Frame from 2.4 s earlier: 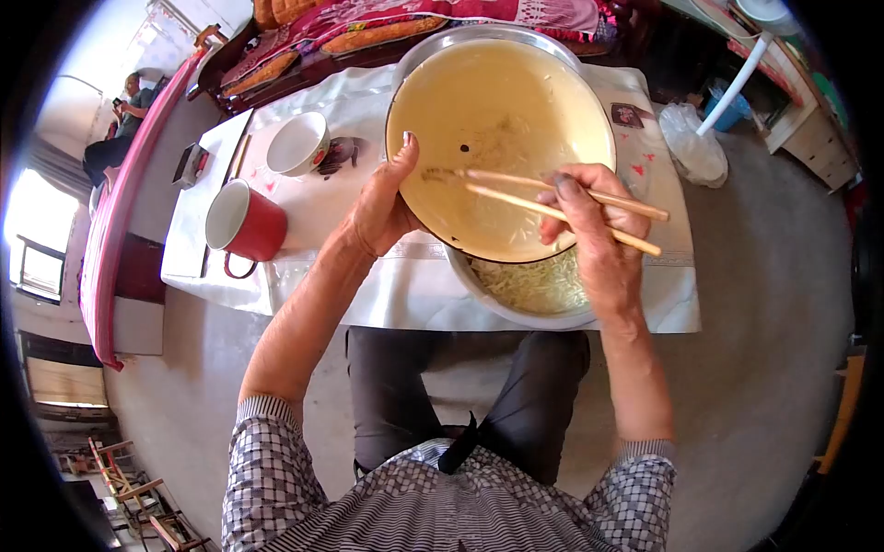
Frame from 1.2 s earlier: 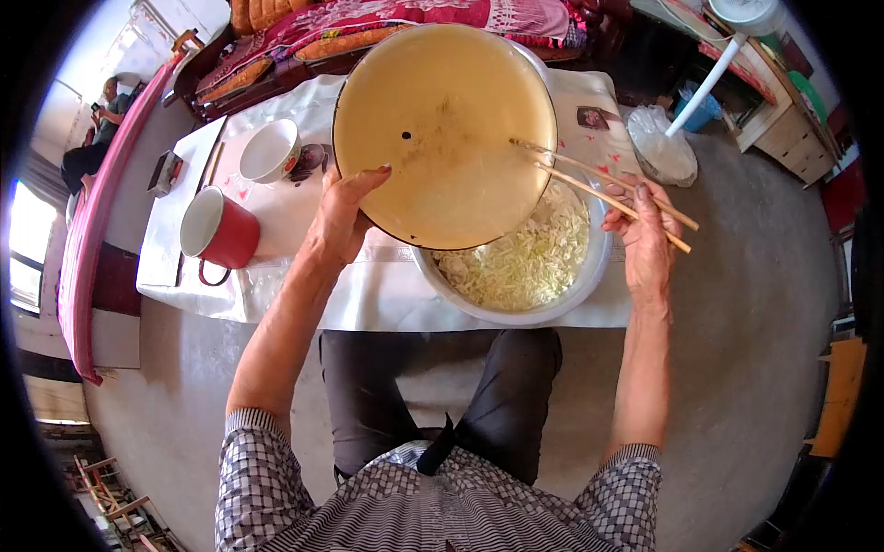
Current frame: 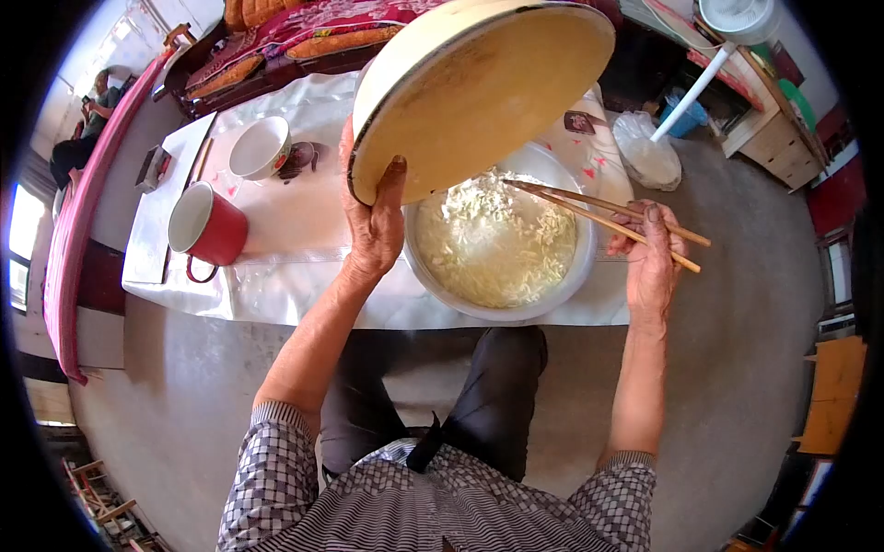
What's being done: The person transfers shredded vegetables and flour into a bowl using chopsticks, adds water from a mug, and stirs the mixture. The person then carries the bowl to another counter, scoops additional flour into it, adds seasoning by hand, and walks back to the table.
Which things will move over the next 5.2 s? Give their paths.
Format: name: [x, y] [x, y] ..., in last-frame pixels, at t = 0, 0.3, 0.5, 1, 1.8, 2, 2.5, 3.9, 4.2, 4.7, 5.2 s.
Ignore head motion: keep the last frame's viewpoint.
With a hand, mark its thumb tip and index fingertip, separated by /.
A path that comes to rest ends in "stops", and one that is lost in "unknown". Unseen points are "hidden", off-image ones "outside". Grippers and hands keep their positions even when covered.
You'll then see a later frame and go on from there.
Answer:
yellow enamel basin: [478, 99] [473, 104] [443, 106] [424, 114] [442, 121] [453, 116] [333, 161] [302, 227] stops
pair of wooden chopsticks: [610, 221] [578, 217] [562, 231] [544, 246] [568, 237] [590, 224] [614, 260] [561, 259] [577, 272] [575, 265] [575, 265]
left hand: [398, 162]/[370, 122] [391, 173]/[360, 133] [373, 179]/[355, 153] [363, 195]/[344, 172] [373, 197]/[361, 176] [387, 194]/[367, 167] [298, 234]/[300, 218] [176, 303]/[175, 298] [180, 272]/[191, 264] [182, 264]/[192, 275] [175, 264]/[180, 278]
right hand: [655, 210]/[632, 202] [575, 203]/[566, 200] [560, 215]/[551, 216] [544, 231]/[534, 226] [572, 222]/[561, 219] [601, 206]/[589, 204] [642, 239]/[622, 239] [581, 238]/[571, 241] [603, 250]/[591, 249] stops

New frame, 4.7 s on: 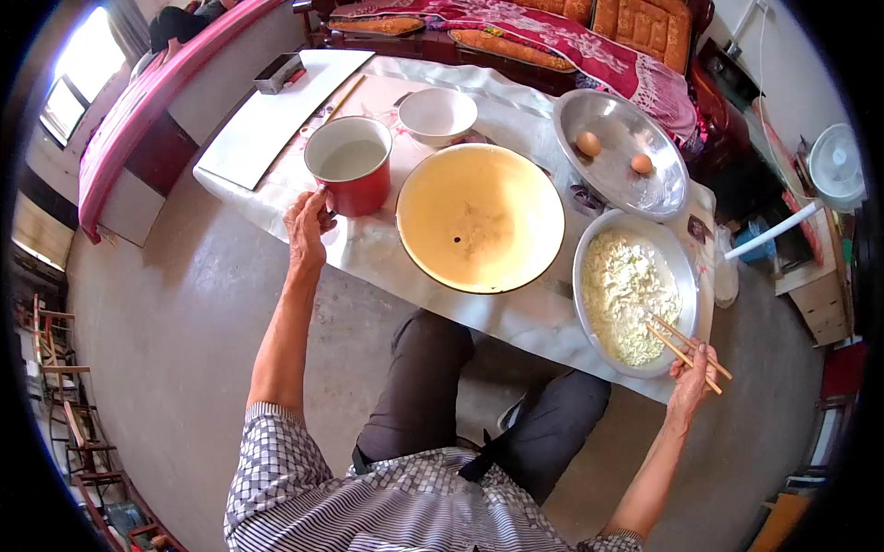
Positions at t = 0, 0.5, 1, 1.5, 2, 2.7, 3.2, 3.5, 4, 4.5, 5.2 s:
yellow enamel basin: [481, 218] [481, 218] [481, 218] [481, 218] [481, 218] [488, 220] [494, 228] [533, 258] [598, 297] [613, 291] [625, 242]
pair of wooden chopsticks: [688, 352] [690, 353] [688, 354] [686, 354] [700, 350] [686, 353] [690, 373] stops
red enamel mug: [348, 167] [365, 166] [373, 168] [372, 163] [357, 158] stops
left hand: [320, 187]/[325, 205] [327, 186]/[320, 203] [344, 184]/[330, 195] [329, 178]/[328, 196] [313, 182]/[325, 185] [456, 257]/[467, 264] [457, 271]/[461, 263] [467, 285]/[480, 277] [542, 294]/[547, 275] [561, 274]/[567, 260] [622, 302]/[605, 282]

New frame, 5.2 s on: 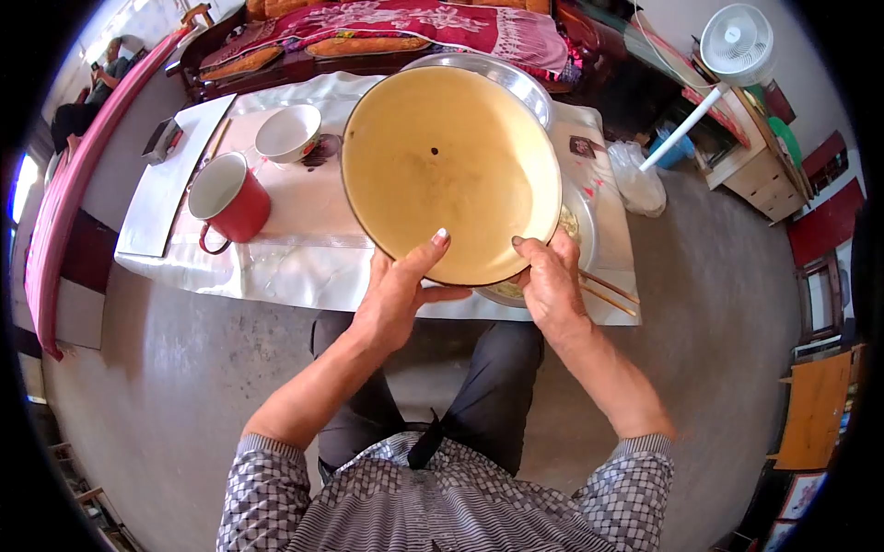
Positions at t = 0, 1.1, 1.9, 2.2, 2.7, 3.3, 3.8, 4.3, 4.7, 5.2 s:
yellow enamel basin: [452, 177] [434, 175] [459, 193] [451, 183] [455, 188] [464, 191] [468, 171] [473, 148] [480, 130] [512, 117]
left hand: [437, 231]/[437, 221] [393, 207]/[408, 198] [413, 237]/[425, 215] [407, 230]/[419, 206] [415, 239]/[424, 207] [414, 238]/[423, 211] [422, 217]/[434, 197] [417, 160]/[433, 170] [430, 170]/[427, 153] [433, 158]/[415, 124]
right hand: [519, 237]/[520, 211] [503, 267]/[511, 219] [413, 186]/[423, 140] [474, 228]/[477, 230] [404, 160]/[395, 164] [418, 164]/[401, 163] [507, 151]/[498, 138] [469, 231]/[445, 219] [539, 229]/[520, 214] [558, 240]/[549, 228]

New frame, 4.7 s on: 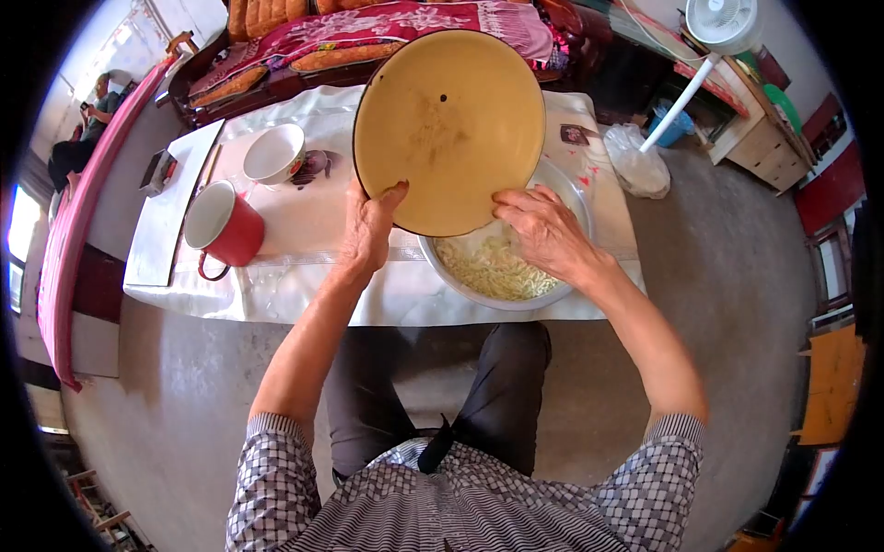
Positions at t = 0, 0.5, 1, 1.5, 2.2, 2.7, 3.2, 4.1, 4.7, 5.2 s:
yellow enamel basin: [449, 132] [478, 115] [291, 127] [129, 254] [159, 257] [150, 260] [163, 239] stops
pair of wooden chopsticks: [552, 273] [552, 273] [552, 273] [552, 273] [557, 255] [520, 255] [473, 252] [557, 194] [564, 251] [520, 216]
aluminium mixing bowl of vegetable batter: [506, 235] [506, 235] [506, 235] [506, 235] [506, 235] [506, 235] [506, 235] [502, 229] [485, 235] [474, 237]
left hand: [403, 180]/[402, 163] [403, 168]/[382, 136] [262, 199]/[278, 187] [140, 287]/[147, 280] [156, 285]/[164, 275] [166, 286]/[170, 283] [157, 268]/[170, 262] [423, 233]/[428, 234] [433, 285]/[434, 286] [386, 258]/[397, 264]
right hand: [526, 228]/[504, 214] [549, 237]/[537, 225] [557, 248]/[543, 230] [644, 257]/[648, 230] [616, 257]/[616, 238] [574, 239]/[574, 230] [523, 238]/[515, 238] [573, 176]/[564, 183] [594, 231]/[579, 231] [538, 197]/[526, 203]

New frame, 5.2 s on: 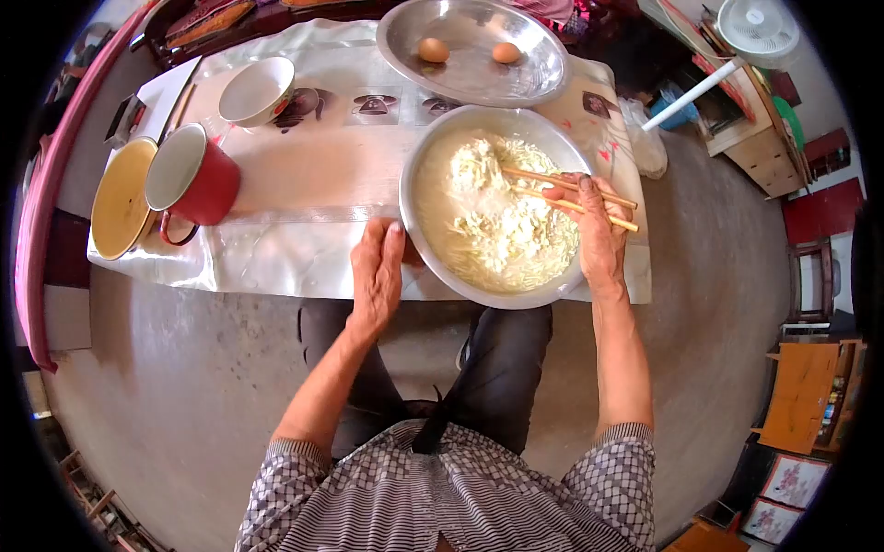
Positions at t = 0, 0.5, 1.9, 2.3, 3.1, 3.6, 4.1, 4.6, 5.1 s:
pair of wooden chopsticks: [572, 197] [542, 258] [604, 202] [560, 238] [544, 219] [593, 203] [548, 249] [556, 160] [616, 228]
left hand: [398, 226]/[408, 233] [393, 204]/[402, 208] [395, 203]/[406, 209] [392, 202]/[404, 209] [402, 214]/[406, 213] [440, 278]/[441, 270] [351, 208]/[371, 220] [368, 187]/[377, 194] [365, 190]/[380, 198]
right hand: [590, 177]/[569, 179] [558, 243]/[539, 237] [621, 184]/[603, 184] [580, 218]/[557, 212] [567, 200]/[546, 201] [615, 187]/[596, 188] [578, 231]/[561, 225] [588, 140]/[569, 148] [657, 212]/[634, 209]

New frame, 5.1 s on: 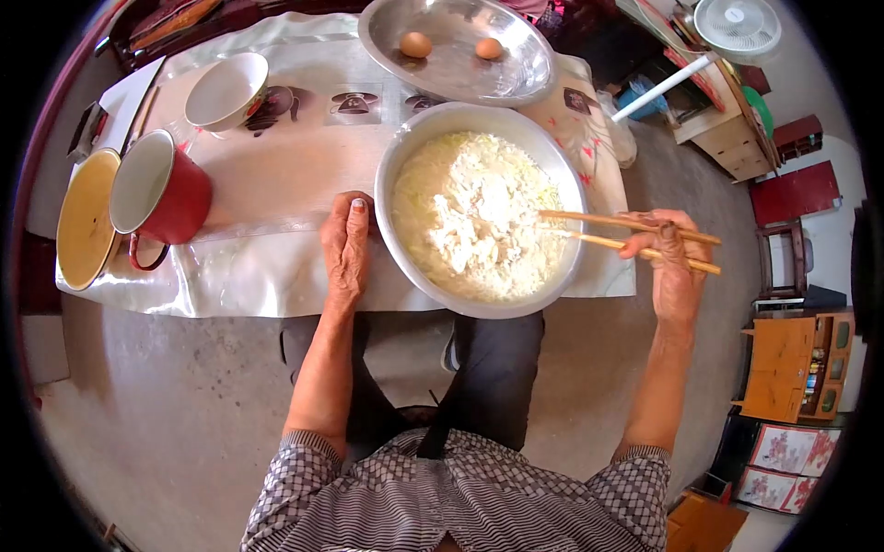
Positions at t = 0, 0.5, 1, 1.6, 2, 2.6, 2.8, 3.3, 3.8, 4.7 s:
pair of wooden chopsticks: [630, 237] [578, 224] [598, 214] [563, 238] [600, 221] [601, 265] [610, 226] [558, 150] [623, 229] [600, 220]
left hand: [359, 200]/[372, 206] [364, 202]/[373, 205] [373, 209]/[376, 208] [419, 165]/[399, 124] [386, 163]/[387, 163] [377, 222]/[383, 218] [377, 223]/[380, 218] [378, 188]/[379, 191] stops
right hand: [667, 220]/[642, 215] [618, 204]/[590, 202] [631, 191]/[609, 191] [591, 215]/[568, 212] [620, 201]/[598, 199] [630, 249]/[612, 241] [640, 214]/[620, 209] [582, 122]/[561, 134] [643, 209]/[626, 211] [619, 200]/[601, 199]

